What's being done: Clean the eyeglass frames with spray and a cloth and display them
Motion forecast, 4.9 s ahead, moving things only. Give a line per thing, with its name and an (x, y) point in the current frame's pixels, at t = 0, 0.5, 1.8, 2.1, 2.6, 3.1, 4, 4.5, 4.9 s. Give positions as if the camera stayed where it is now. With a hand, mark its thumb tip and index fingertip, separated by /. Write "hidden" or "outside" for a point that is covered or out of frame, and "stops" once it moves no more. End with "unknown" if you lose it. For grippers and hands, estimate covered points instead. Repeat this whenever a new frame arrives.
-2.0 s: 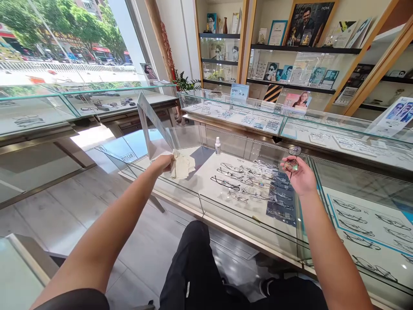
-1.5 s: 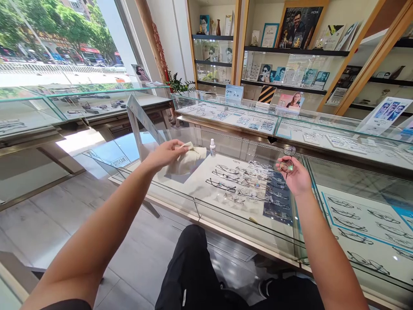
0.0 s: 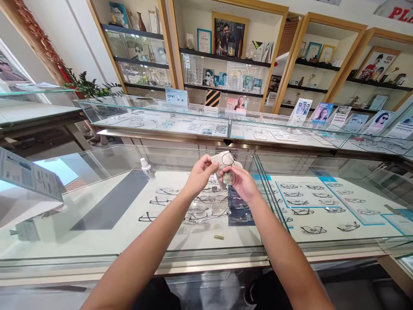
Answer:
thin black-rimmed eyeglasses: (228, 168) (223, 172) (219, 177) (222, 176) (221, 176) (232, 169) (228, 166) stops
cream cleaning cloth: (223, 165) (219, 168) (215, 172) (217, 172) (214, 174) (217, 173) (225, 184) stops
left hand: (221, 162)/(212, 167) (219, 161)/(217, 169) (222, 162)/(218, 171) (219, 164)/(216, 174) (224, 162)/(219, 169) (215, 158)/(219, 165) (228, 170)/(227, 182) (232, 172)/(231, 178) (235, 177)/(232, 179)
right hand: (231, 168)/(225, 171) (226, 172)/(220, 176) (219, 176)/(215, 184) (224, 173)/(219, 179) (221, 174)/(218, 183) (234, 166)/(229, 171) (229, 168)/(223, 170) (228, 168)/(221, 170) (230, 166)/(224, 169)

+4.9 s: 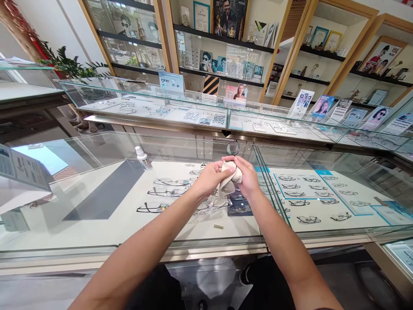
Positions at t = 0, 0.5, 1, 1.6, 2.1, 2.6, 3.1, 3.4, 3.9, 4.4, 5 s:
thin black-rimmed eyeglasses: (232, 158) (232, 157) (229, 156) (233, 157) (232, 156) (233, 155) (236, 157) (238, 156) (255, 148) (247, 157) (230, 162)
cream cleaning cloth: (229, 175) (230, 172) (223, 172) (231, 174) (228, 176) (226, 172) (231, 173) (232, 172) (160, 178) (83, 197) (83, 197)
left hand: (239, 169)/(234, 170) (240, 171)/(236, 167) (226, 156)/(225, 167) (238, 172)/(233, 172) (230, 157)/(227, 170) (235, 163)/(232, 166) (235, 159)/(231, 170) (234, 160)/(231, 170) (146, 158)/(151, 167) unknown
right hand: (233, 157)/(226, 159) (234, 157)/(227, 158) (227, 161)/(218, 156) (234, 157)/(228, 158) (231, 159)/(223, 157) (231, 159)/(223, 158) (235, 158)/(230, 158) (237, 157)/(233, 157) (258, 149)/(254, 149) (250, 156)/(247, 160) (237, 165)/(237, 172)

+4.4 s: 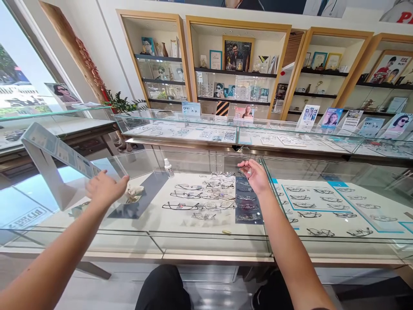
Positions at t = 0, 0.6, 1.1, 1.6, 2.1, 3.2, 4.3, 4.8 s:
thin black-rimmed eyeglasses: (247, 163) (232, 167) (227, 162) (223, 121) (222, 126) stops
right hand: (248, 162)/(247, 166) (238, 169)/(238, 175) (235, 164)/(234, 169) (234, 134)/(245, 122) (233, 134)/(241, 128) (237, 135)/(245, 130) (240, 135)/(244, 127) (241, 134)/(243, 128)

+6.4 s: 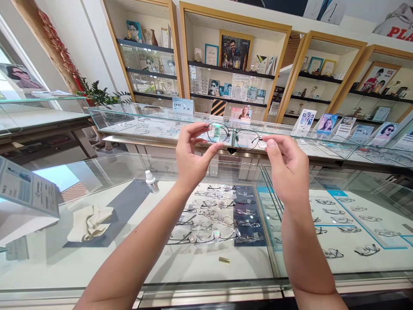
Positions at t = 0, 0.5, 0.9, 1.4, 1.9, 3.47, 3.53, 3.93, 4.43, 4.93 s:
thin black-rimmed eyeglasses: (234, 136) (233, 136) (235, 138) (236, 140) (235, 144) (199, 214) (196, 225) (186, 265) (182, 212) (194, 192)
left hand: (224, 145)/(206, 127) (223, 144)/(205, 127) (226, 146)/(208, 127) (227, 147)/(212, 129) (231, 152)/(221, 132) (201, 225)/(202, 229) (200, 235)/(201, 237) (192, 276)/(189, 273) (172, 223)/(170, 225) (185, 189)/(186, 187)
right hand: (268, 141)/(262, 141) (268, 140)/(261, 141) (266, 138)/(258, 143) (264, 140)/(257, 140) (258, 146)/(254, 143) (202, 218)/(203, 218) (200, 229)/(200, 227) (189, 277)/(184, 272) unknown

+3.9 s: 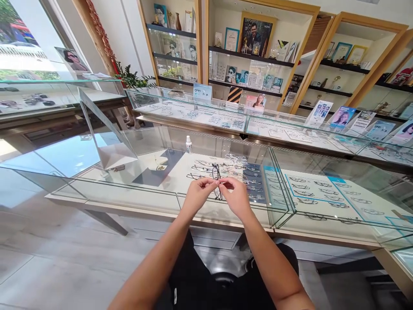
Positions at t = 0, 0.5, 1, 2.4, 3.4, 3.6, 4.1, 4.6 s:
thin black-rimmed eyeglasses: (217, 181) (213, 157) (215, 155) (212, 159) stops
glass-fronted display drawer: (132, 195) (132, 195) (132, 195) (132, 195) (134, 204) (135, 206) (131, 221) (126, 235)
left hand: (222, 183)/(218, 187) (208, 161)/(206, 163) (210, 151)/(210, 151) (207, 154)/(208, 154) unknown
right hand: (219, 185)/(216, 184) (233, 274)/(216, 308) (232, 250)/(223, 259) (267, 194)/(266, 189) stops

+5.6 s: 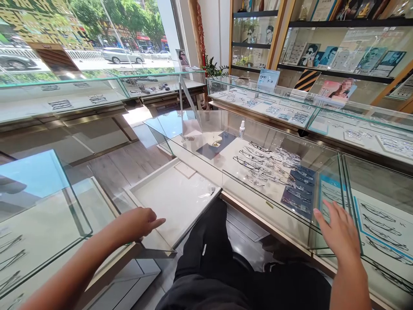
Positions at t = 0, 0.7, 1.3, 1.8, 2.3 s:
glass-fronted display drawer: (169, 201) (194, 201) stops
left hand: (168, 222)/(147, 236) (221, 178)/(211, 177) (253, 149)/(258, 145) (255, 150)/(258, 147) (251, 143)/(251, 142)

